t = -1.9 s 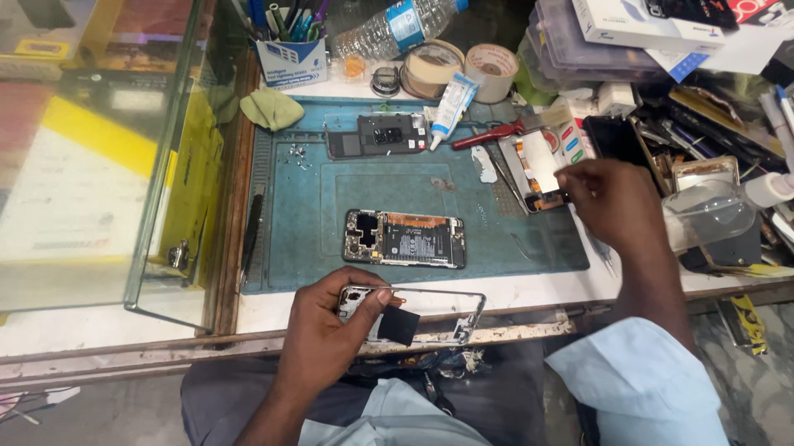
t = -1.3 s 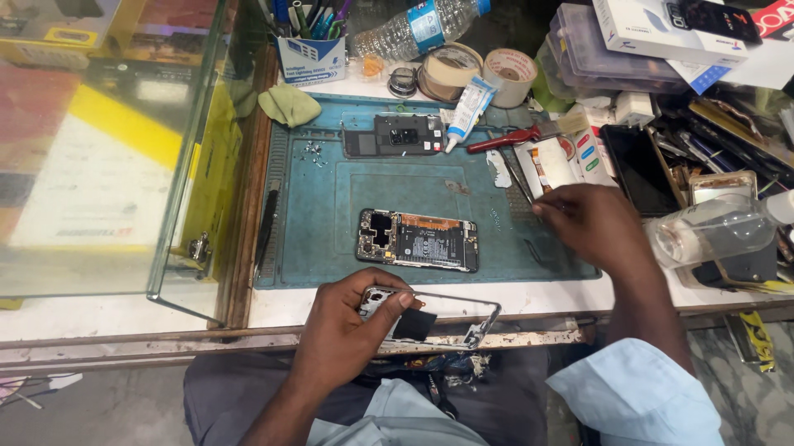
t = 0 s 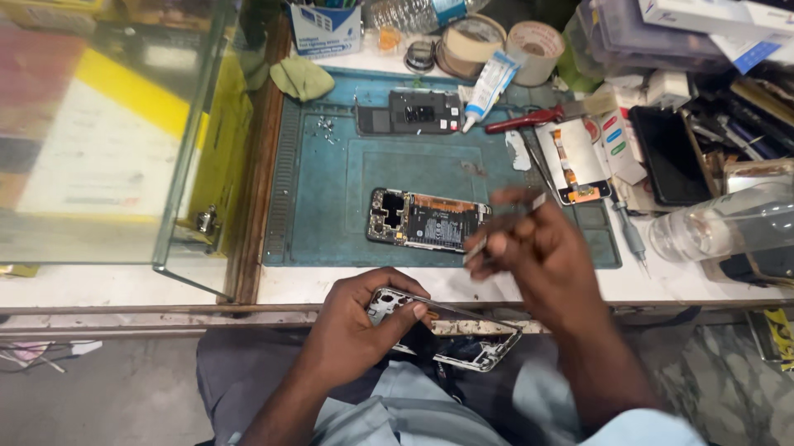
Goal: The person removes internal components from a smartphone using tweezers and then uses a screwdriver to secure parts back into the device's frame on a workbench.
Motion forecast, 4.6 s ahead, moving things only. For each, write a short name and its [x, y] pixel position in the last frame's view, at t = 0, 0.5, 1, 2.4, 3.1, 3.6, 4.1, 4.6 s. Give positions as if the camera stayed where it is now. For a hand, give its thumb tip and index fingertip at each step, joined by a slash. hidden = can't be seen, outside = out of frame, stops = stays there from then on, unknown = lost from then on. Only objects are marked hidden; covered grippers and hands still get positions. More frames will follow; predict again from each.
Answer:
silver phone mid-frame: [444, 330] [444, 371] [442, 371] [450, 375] [449, 375] [449, 376] [456, 369] [453, 361]
black tweezers: [504, 228] [495, 276] [496, 282] [512, 294] [516, 298] [513, 298] [530, 279] [494, 297]
left hand: [421, 308]/[423, 300] [429, 331]/[430, 332] [433, 330]/[430, 333] [439, 341]/[433, 340] [443, 345]/[437, 344] [441, 347]/[436, 342] [439, 324]/[438, 327] [421, 297]/[434, 299]
right hand: [487, 238]/[493, 199] [465, 304]/[476, 273] [463, 306]/[476, 283] [471, 315]/[488, 294] [470, 323]/[489, 300] [470, 321]/[489, 297] [492, 303]/[501, 282] [462, 324]/[452, 300]

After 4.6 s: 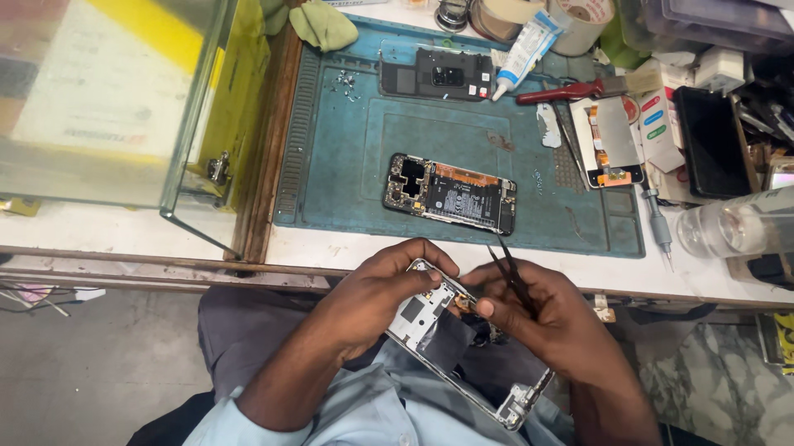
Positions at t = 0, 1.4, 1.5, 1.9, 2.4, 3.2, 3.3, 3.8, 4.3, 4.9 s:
silver phone mid-frame: [466, 344] [468, 349] [468, 349] [468, 347] [474, 349] [473, 352] [473, 352] [472, 353] [472, 355] [466, 327]
black tweezers: [515, 281] [510, 268] [509, 268] [507, 259] [508, 257] [509, 259] [511, 259] [509, 259] [514, 261] [530, 281]
left hand: [438, 275]/[452, 278] [432, 276]/[447, 284] [431, 278]/[446, 285] [428, 274]/[447, 281] [431, 272]/[447, 280] [435, 271]/[451, 282] [434, 272]/[451, 280] [437, 275]/[450, 284] [436, 274]/[450, 286] [449, 291]/[460, 284]

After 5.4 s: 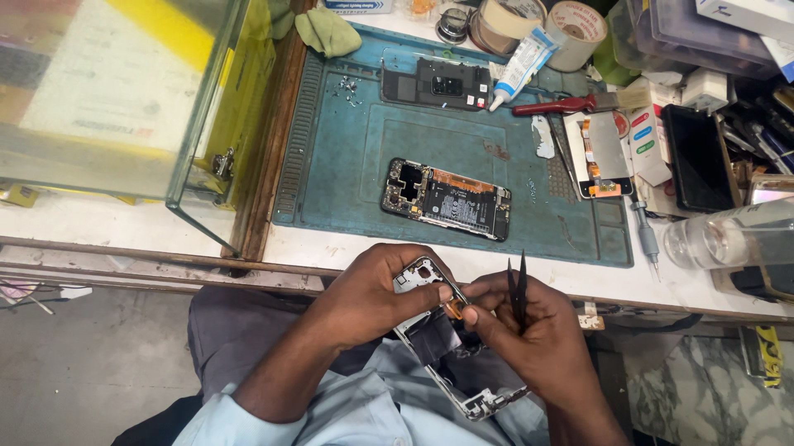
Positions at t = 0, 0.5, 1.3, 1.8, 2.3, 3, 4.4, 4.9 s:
silver phone mid-frame: [455, 337] [451, 339] [456, 351] [461, 362] [465, 358] [469, 369] [462, 330] [433, 298]
black tweezers: [519, 297] [514, 304] [515, 284] [508, 289] [520, 289] [516, 298] [585, 203] [589, 189]
left hand: [449, 293]/[449, 291] [450, 292]/[447, 292] [449, 304]/[463, 294] [460, 324]/[447, 313] [467, 317]/[466, 307] [481, 336]/[477, 321] [448, 288]/[444, 285] [404, 256]/[403, 246]
right hand: [471, 315]/[470, 290] [469, 320]/[467, 298] [478, 309]/[471, 307] [484, 329]/[481, 331] [490, 323]/[483, 325] [494, 346]/[491, 341] [583, 221]/[598, 207] [569, 224]/[577, 220]

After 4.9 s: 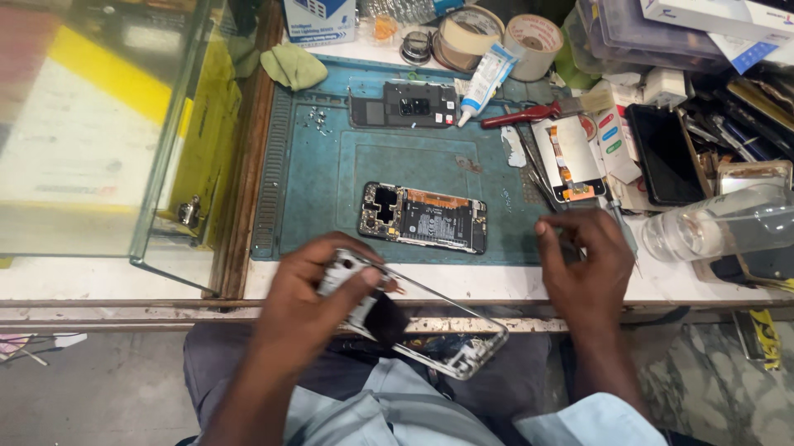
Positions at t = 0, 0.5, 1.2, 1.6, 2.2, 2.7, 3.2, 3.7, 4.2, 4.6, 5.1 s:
silver phone mid-frame: [412, 313] [257, 333] hidden hidden hidden hidden hidden hidden hidden hidden hidden
black tweezers: [541, 188] [541, 188] [541, 188] [541, 188] [541, 188] [541, 188] [557, 187] [589, 166] [607, 149] [614, 159] [614, 159]
left hand: [380, 275]/[379, 266] [137, 275]/[161, 269] [114, 265]/[125, 262] [396, 224]/[388, 219] [398, 215]/[390, 201] [402, 225]/[390, 193] [413, 241]/[399, 182] [418, 251]/[401, 181] stops
right hand: [542, 226]/[549, 222] [541, 232]/[545, 230] [542, 229]/[544, 227] [543, 221]/[540, 210] [583, 224]/[589, 213] [575, 228]/[579, 217] [560, 212]/[569, 201] [584, 188]/[596, 175] [593, 169]/[615, 152] [657, 166]/[660, 156] [635, 227]/[643, 207]

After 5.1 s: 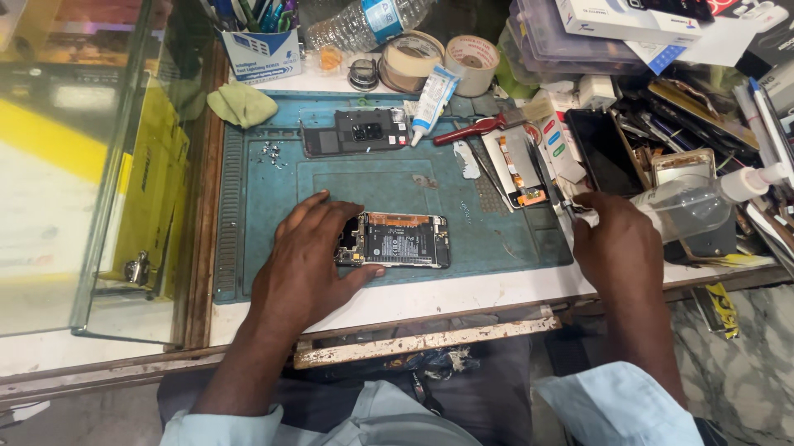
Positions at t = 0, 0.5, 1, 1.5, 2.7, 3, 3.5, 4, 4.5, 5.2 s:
gray precision screwdriver: [572, 217] [580, 223] [588, 179] [537, 203] [527, 193] [530, 193] [534, 194] [530, 185] [506, 170] [469, 175]
left hand: [376, 276]/[354, 206] [375, 275]/[353, 206] [373, 273]/[352, 207] [375, 277]/[356, 206] [376, 273]/[354, 204] [377, 267]/[353, 204] [376, 224]/[363, 177] [389, 159]/[384, 150] [408, 206]/[403, 190] [411, 218]/[399, 199]
right hand: [578, 221]/[582, 201] [577, 230]/[587, 206] [580, 179]/[606, 170] [527, 211]/[579, 168] [507, 202]/[558, 161] [508, 202]/[561, 163] [511, 199]/[573, 160] [514, 196]/[573, 162] [511, 198]/[568, 165] [473, 223]/[526, 179]

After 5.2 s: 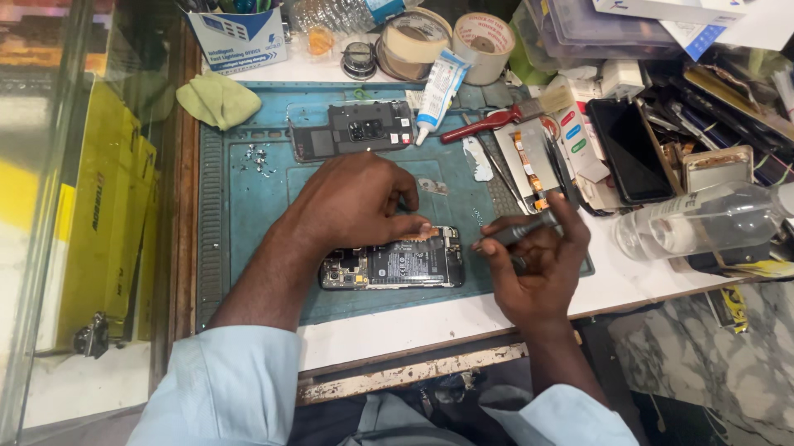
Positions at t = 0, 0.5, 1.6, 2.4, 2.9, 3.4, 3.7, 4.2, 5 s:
gray precision screwdriver: [519, 230] [526, 229] [528, 223] [507, 233] [508, 235] [505, 235] [508, 237] [526, 237] [491, 239]
left hand: [420, 235]/[405, 211] [426, 240]/[405, 216] [432, 235]/[432, 223] [431, 247]/[438, 236] [438, 245]/[444, 237] [435, 248]/[443, 242] [439, 248]/[445, 240] [421, 237]/[417, 225] [417, 245]/[413, 230]
right hand: [491, 241]/[559, 196] [498, 233]/[560, 200] [498, 230]/[566, 191] [483, 239]/[538, 207] [483, 240]/[539, 209] [482, 242]/[537, 209] [481, 242]/[537, 211] [492, 243]/[557, 211] [467, 252]/[513, 204]

